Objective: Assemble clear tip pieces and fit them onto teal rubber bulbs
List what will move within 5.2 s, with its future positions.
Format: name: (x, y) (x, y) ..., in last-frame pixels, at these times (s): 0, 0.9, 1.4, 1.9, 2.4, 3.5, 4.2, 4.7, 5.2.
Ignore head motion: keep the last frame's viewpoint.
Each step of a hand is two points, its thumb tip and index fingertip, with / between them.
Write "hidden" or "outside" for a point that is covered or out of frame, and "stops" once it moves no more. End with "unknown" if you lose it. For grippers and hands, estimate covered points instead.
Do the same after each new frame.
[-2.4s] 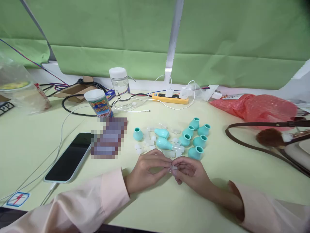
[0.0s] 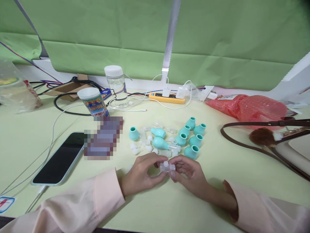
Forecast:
teal rubber bulb: (160, 143) (156, 146) (157, 159) (156, 165) (156, 166) (157, 178) (149, 163) stops
clear plastic connector tube: (167, 167) (175, 167) (175, 164) (176, 169) (176, 170) (175, 172) (167, 159) (169, 163) (168, 164)
white silicone nozzle tip: hidden (175, 152) (175, 152) (175, 152) (175, 152) (175, 152) (175, 152) (177, 156) (180, 164)
left hand: (166, 172)/(171, 161) (155, 152)/(159, 142) (155, 157)/(163, 152) (169, 176)/(166, 160) (169, 177)/(168, 164) (167, 180)/(173, 170) (164, 166)/(163, 156) (165, 171)/(166, 158) (164, 171)/(165, 162)
right hand: (170, 173)/(170, 166) (174, 172)/(174, 168) (175, 166)/(167, 155) (173, 172)/(177, 170) (173, 173)/(172, 168) (172, 174)/(171, 173) (181, 159)/(179, 163) (182, 162)/(180, 158) (183, 169)/(177, 162)

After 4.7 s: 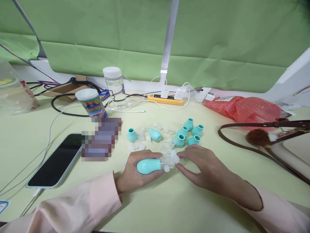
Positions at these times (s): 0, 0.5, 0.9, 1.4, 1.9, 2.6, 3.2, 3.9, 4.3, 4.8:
teal rubber bulb: (148, 166) (147, 165) (147, 165) (148, 168) (188, 153) (205, 125) stops
clear plastic connector tube: (167, 164) (166, 165) (166, 166) (167, 168) (204, 140) (211, 118) stops
clear plastic connector tube: hidden hidden hidden hidden (165, 156) (165, 156) (165, 156) (165, 156) (167, 161) (159, 182)
white silicone nozzle tip: (174, 157) (177, 165) (176, 166) (175, 168) (213, 135) (214, 115) stops
left hand: (163, 172)/(163, 159) (162, 172)/(162, 163) (162, 174)/(162, 163) (164, 177)/(163, 165) (156, 167)/(161, 147) (158, 162)/(163, 163) (154, 160)/(161, 156) (153, 159)/(155, 161) (156, 159)/(154, 160) (158, 159)/(158, 160)
right hand: (179, 163)/(177, 159) (180, 170)/(174, 163) (181, 172)/(173, 167) (178, 175)/(171, 169) (215, 132)/(213, 135) (215, 114)/(217, 114) (205, 131)/(203, 131) (174, 163)/(162, 159) (169, 166)/(164, 160) (170, 172)/(163, 166)

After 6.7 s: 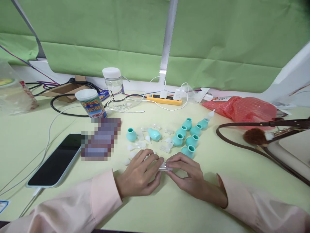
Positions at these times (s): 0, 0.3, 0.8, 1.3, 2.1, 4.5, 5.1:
left hand: (158, 171)/(166, 162) (161, 164)/(165, 164) (160, 165)/(166, 160) (162, 170)/(163, 172) outside unknown
right hand: (170, 168)/(166, 168) (171, 169)/(169, 175) (169, 170)/(167, 173) (167, 171)/(166, 174) (167, 171)/(167, 174) (168, 172)/(168, 173) (170, 167)/(166, 169)

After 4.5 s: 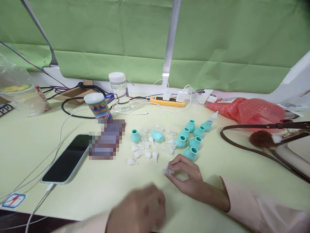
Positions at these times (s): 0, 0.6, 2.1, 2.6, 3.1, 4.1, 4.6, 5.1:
clear plastic connector tube: (168, 170) (167, 166) (171, 165) (170, 168) (172, 168) (174, 179) (172, 176) (173, 175)
right hand: (170, 173)/(170, 173) (173, 168)/(168, 170) (171, 169)/(170, 163) (171, 172)/(167, 166) (170, 173)/(171, 168) (171, 182)/(174, 181) (170, 180)/(173, 178) (169, 180)/(172, 178)

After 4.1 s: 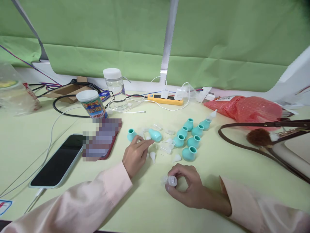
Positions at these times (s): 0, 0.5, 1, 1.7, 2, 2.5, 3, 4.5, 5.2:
teal rubber bulb: (132, 135) (132, 135) (132, 135) (134, 127) (126, 126) stops
clear plastic connector tube: (172, 181) (171, 178) (171, 177) (168, 170) (167, 169) (169, 168) (168, 172) (160, 159) (158, 157)
left hand: (147, 145)/(155, 142) (146, 148)/(150, 150) (146, 147)/(144, 150) (161, 162)/(163, 166) (163, 164)/(164, 167) (160, 172)/(166, 167) (162, 173)/(164, 168) (158, 163)/(160, 155) (156, 162)/(156, 151)
right hand: (169, 184)/(172, 183) (168, 182)/(171, 180) (168, 182)/(171, 180) (166, 174)/(166, 168) (166, 175)/(166, 170) (166, 174)/(168, 170) (164, 178)/(168, 173) (190, 157)/(187, 152) (174, 163)/(174, 153)

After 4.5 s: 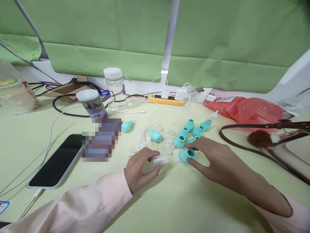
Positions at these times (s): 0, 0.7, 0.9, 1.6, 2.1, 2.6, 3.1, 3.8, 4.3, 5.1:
teal rubber bulb: (186, 155) (186, 158) (184, 165) (182, 167) (180, 169) (180, 167) (182, 166) (180, 168) stops
clear plastic connector tube: (160, 160) (159, 158) (164, 163) (165, 167) (165, 170) (163, 162) (172, 159) (165, 160) (165, 161) (165, 164)
white silicone nozzle tip: (146, 156) (146, 156) (146, 156) (146, 156) (146, 156) hidden hidden (156, 156) stops
left hand: (159, 164)/(161, 156) (157, 164)/(157, 152) (160, 168)/(162, 165) (164, 173)/(164, 171) (166, 178)/(166, 175) (153, 160)/(160, 151) (146, 154)/(145, 154) (158, 155)/(160, 153) (159, 161)/(160, 154) (160, 164)/(161, 157)
right hand: (191, 159)/(188, 153) (175, 164)/(175, 154) (173, 170)/(175, 160) (174, 173)/(174, 168) (173, 183)/(171, 173) (168, 171)/(168, 163) (171, 167)/(172, 163) (169, 169)/(167, 167) (168, 169)/(168, 170) (168, 171)/(169, 172)

